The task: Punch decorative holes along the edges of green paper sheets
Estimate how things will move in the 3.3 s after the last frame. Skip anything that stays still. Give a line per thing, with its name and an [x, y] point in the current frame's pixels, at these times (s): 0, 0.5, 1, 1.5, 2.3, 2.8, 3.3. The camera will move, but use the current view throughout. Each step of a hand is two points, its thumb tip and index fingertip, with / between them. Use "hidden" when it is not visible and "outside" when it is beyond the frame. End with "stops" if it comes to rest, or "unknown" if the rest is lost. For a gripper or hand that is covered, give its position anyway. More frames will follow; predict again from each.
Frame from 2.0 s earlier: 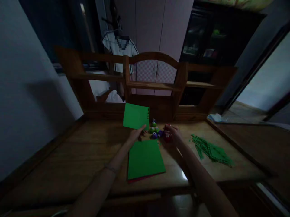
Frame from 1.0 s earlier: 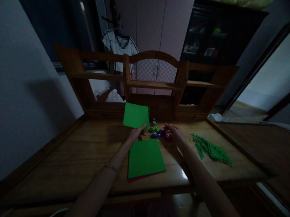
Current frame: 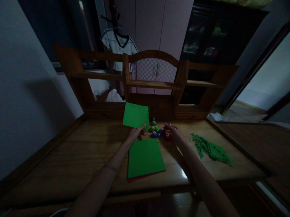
green paper sheet with punched edge: [136, 116] [137, 116] [137, 116] [137, 116] [137, 115] [147, 117] [148, 116]
red craft hole punch: [168, 128] [168, 129] [168, 128] [168, 128] [168, 124] [160, 125] [160, 125]
left hand: [146, 125]/[147, 131] [146, 125]/[147, 131] [146, 125]/[147, 131] [146, 125]/[147, 131] [147, 125]/[147, 133] [150, 128]/[148, 138] [151, 128]/[149, 138]
right hand: [167, 125]/[166, 126] [166, 125]/[166, 126] [166, 125]/[166, 126] [166, 125]/[166, 126] [167, 125]/[166, 124] [160, 129]/[160, 124] [160, 129]/[160, 125]

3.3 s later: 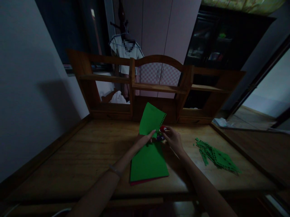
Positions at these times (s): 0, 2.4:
right hand: [164, 133]/[163, 128] [161, 134]/[161, 134]

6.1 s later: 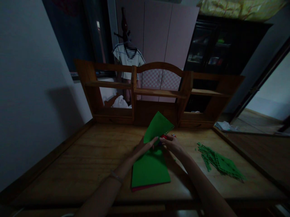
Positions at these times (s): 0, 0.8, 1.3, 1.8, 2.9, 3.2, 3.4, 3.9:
green paper sheet with punched edge: hidden [161, 128] [159, 125] [158, 126] [151, 121] stops

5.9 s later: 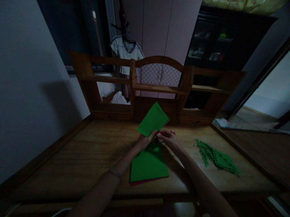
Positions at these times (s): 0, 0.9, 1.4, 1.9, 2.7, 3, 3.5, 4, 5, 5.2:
left hand: [155, 132]/[156, 130] [155, 131]/[157, 129] [156, 131]/[157, 129] [157, 132]/[157, 130] [158, 133]/[159, 131] [160, 132]/[162, 131] [155, 131]/[157, 130] stops

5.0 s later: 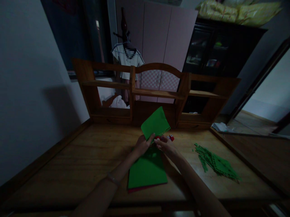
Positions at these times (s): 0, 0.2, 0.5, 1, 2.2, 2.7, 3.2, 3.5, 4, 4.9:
green paper sheet with punched edge: [155, 123] [155, 123] [155, 124] [155, 123] [152, 123] [152, 123] [152, 122] [152, 122] [156, 125] [146, 121]
right hand: [157, 141]/[157, 138] [157, 142]/[157, 137] [156, 142]/[156, 140] [156, 143]/[157, 139] [156, 141]/[157, 137] [156, 142]/[157, 137] [156, 140]/[157, 139] [156, 140]/[158, 139] [157, 140]/[157, 138] [164, 135]/[162, 135]

